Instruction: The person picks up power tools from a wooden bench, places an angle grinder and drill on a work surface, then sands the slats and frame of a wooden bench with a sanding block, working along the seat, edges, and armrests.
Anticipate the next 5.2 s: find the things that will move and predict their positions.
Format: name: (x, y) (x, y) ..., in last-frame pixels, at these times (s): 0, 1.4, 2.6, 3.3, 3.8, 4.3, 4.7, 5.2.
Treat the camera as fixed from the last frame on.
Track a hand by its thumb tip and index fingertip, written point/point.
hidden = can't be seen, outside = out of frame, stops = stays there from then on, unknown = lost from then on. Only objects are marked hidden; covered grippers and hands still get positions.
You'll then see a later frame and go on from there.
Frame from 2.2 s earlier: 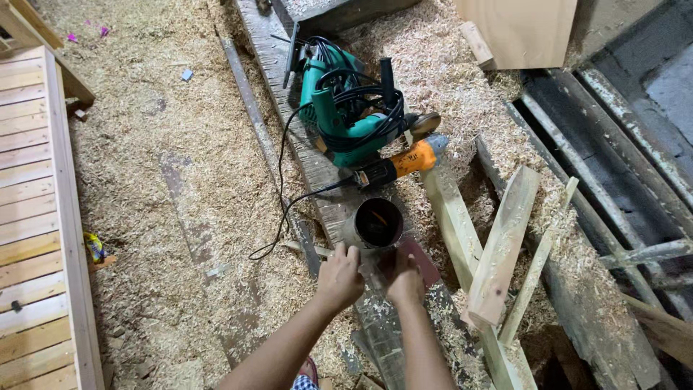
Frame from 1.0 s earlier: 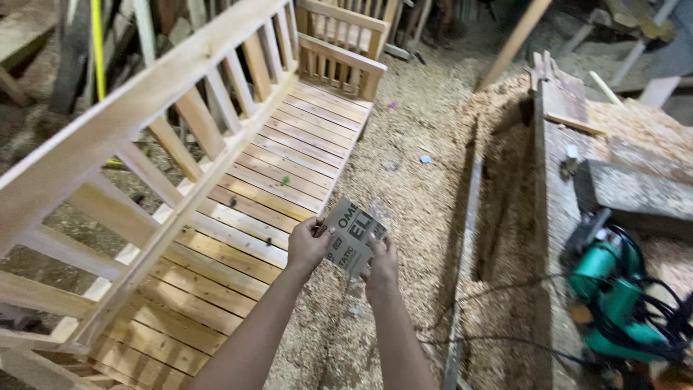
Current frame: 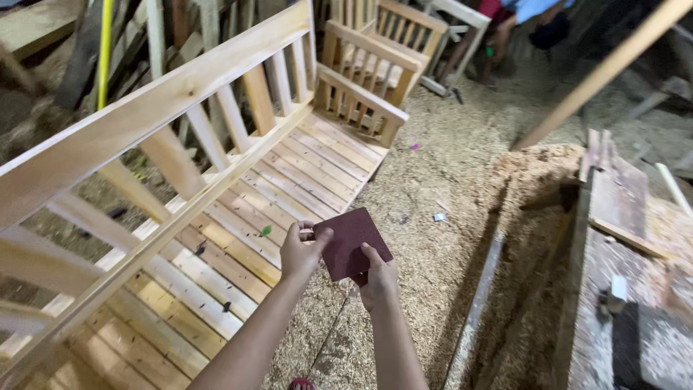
maroon sandpaper sheet with printed white backing: (352, 245) outside outside outside (22, 242) (71, 224) outside outside
left hand: (328, 233)/(314, 229) outside outside outside (9, 207)/(27, 207) (66, 185)/(89, 185) (65, 241)/(92, 242) (33, 253)/(61, 255)
right hand: (365, 244)/(366, 242) outside outside outside (31, 222)/(75, 222) (88, 206)/(122, 212) (9, 257)/(40, 273) outside

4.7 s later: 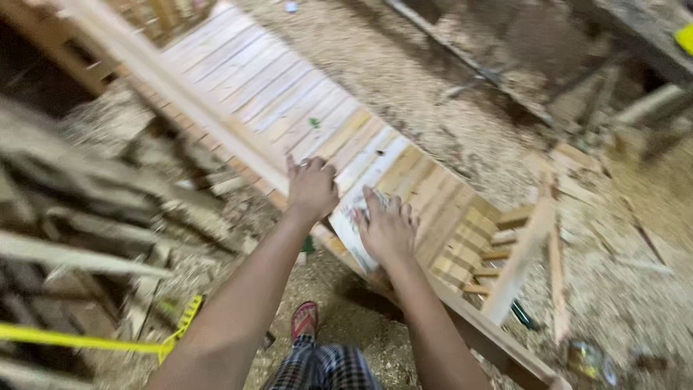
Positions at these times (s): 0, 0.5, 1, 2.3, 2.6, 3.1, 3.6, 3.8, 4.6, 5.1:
maroon sandpaper sheet with printed white backing: (358, 225) (456, 288) (471, 307) (448, 305) (513, 358) (504, 367) (516, 352) (502, 360) (490, 355) (518, 365)
left hand: (335, 184)/(334, 170) (351, 195)/(349, 185) (352, 199)/(348, 186) (345, 201)/(340, 184) (420, 272)/(420, 244) (481, 320)/(469, 302) (476, 320)/(461, 302) (471, 318)/(462, 300) (439, 285)/(431, 261) (431, 271)/(440, 256)
right hand: (355, 212)/(368, 189) (435, 292)/(479, 268) (433, 294)/(453, 282) (423, 311)/(418, 288) (485, 371)/(498, 340) (499, 384)/(523, 368) (501, 379)/(520, 355) (500, 379)/(521, 356) (484, 371)/(507, 353) (492, 378)/(508, 356)

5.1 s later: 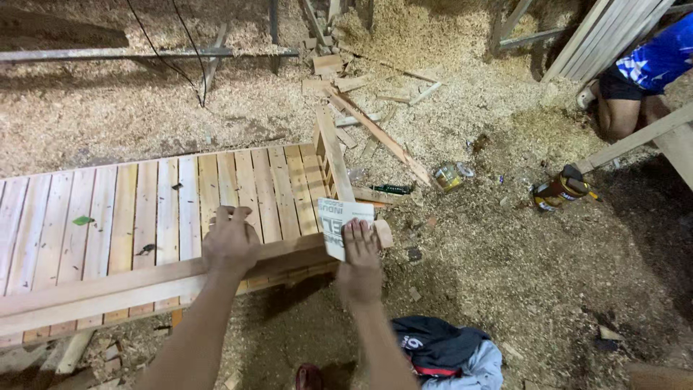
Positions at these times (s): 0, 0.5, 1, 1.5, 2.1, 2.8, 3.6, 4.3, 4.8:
maroon sandpaper sheet with printed white backing: (344, 226) (263, 246) (244, 255) (280, 253) (337, 204) (338, 222) (315, 216) (294, 222) (278, 224)
left hand: (244, 229)/(244, 213) (190, 231)/(195, 218) (188, 235)/(197, 221) (189, 237)/(202, 221) (193, 232)/(206, 219) (193, 234)/(202, 222) stops
right hand: (340, 251)/(334, 228) (308, 257)/(300, 231) (278, 263)/(277, 239) (310, 258)/(299, 241) (362, 211)/(351, 202) (350, 242)/(341, 222) (311, 237)/(318, 233) (279, 238)/(285, 229) (272, 237)/(277, 230)

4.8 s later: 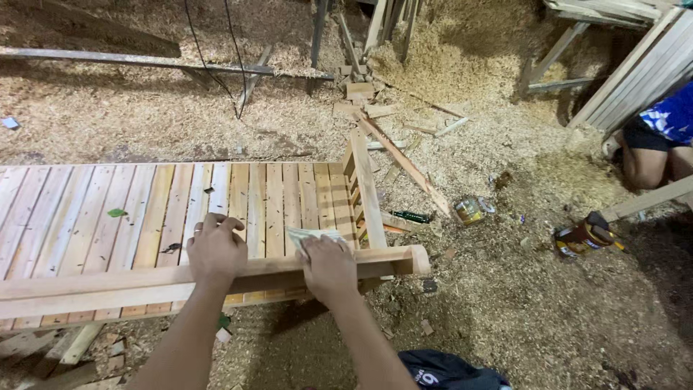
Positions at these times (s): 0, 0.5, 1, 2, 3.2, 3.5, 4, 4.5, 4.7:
maroon sandpaper sheet with printed white backing: (314, 241) (321, 244) (363, 244) (382, 237) (375, 241) (382, 237) (382, 236) (390, 266) (425, 246)
left hand: (233, 239)/(240, 229) (231, 239)/(240, 224) (231, 239)/(241, 225) (190, 233)/(191, 218) (193, 233)/(192, 218) (193, 233)/(194, 222) (195, 232)/(193, 223) (225, 224)/(221, 219) (338, 234)/(328, 226)
right hand: (308, 252)/(311, 246) (316, 260)/(319, 254) (362, 271)/(339, 254) (367, 259)/(359, 240) (371, 254)/(383, 233) (380, 241)/(386, 236) (375, 251)/(381, 238) (389, 271)/(386, 256) (418, 263)/(424, 234)

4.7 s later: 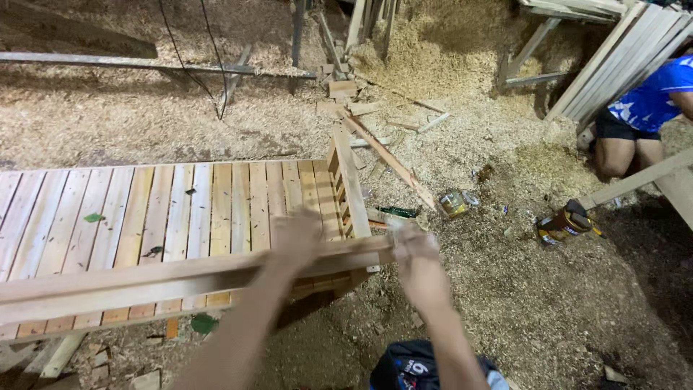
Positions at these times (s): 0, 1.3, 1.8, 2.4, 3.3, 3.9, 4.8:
maroon sandpaper sheet with printed white backing: (406, 234) (386, 235) (394, 234) (395, 242) stops
left hand: (320, 227)/(311, 220) (347, 232)/(334, 204) (344, 232)/(318, 252) (340, 233)/(319, 247) (341, 231)/(321, 242) (343, 229)/(321, 240) (342, 234)/(328, 210)
right hand: (400, 251)/(405, 223) (389, 240)/(386, 230) (379, 250)/(378, 234) (391, 256)/(387, 233) (385, 246)/(381, 238) (382, 243)/(378, 238) (380, 253)/(376, 235)

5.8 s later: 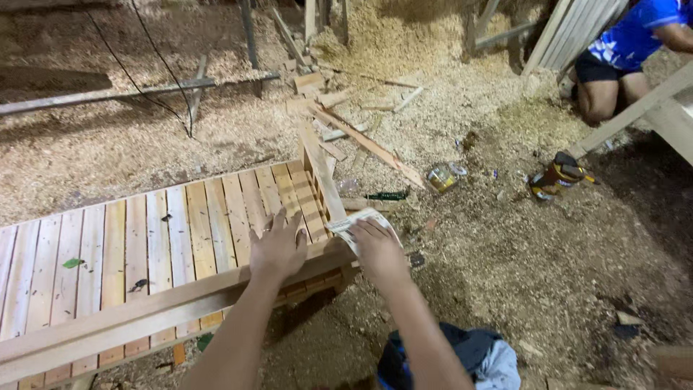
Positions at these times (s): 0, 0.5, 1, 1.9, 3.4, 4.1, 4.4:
maroon sandpaper sheet with printed white backing: (364, 230) (367, 233) (367, 233) (378, 249) (363, 223) stops
right hand: (365, 243)/(357, 232) (363, 233)/(364, 222) (364, 233)/(362, 222) (380, 278)/(384, 250) (363, 262)/(369, 228) (362, 243)/(358, 216) (359, 249)/(354, 219)

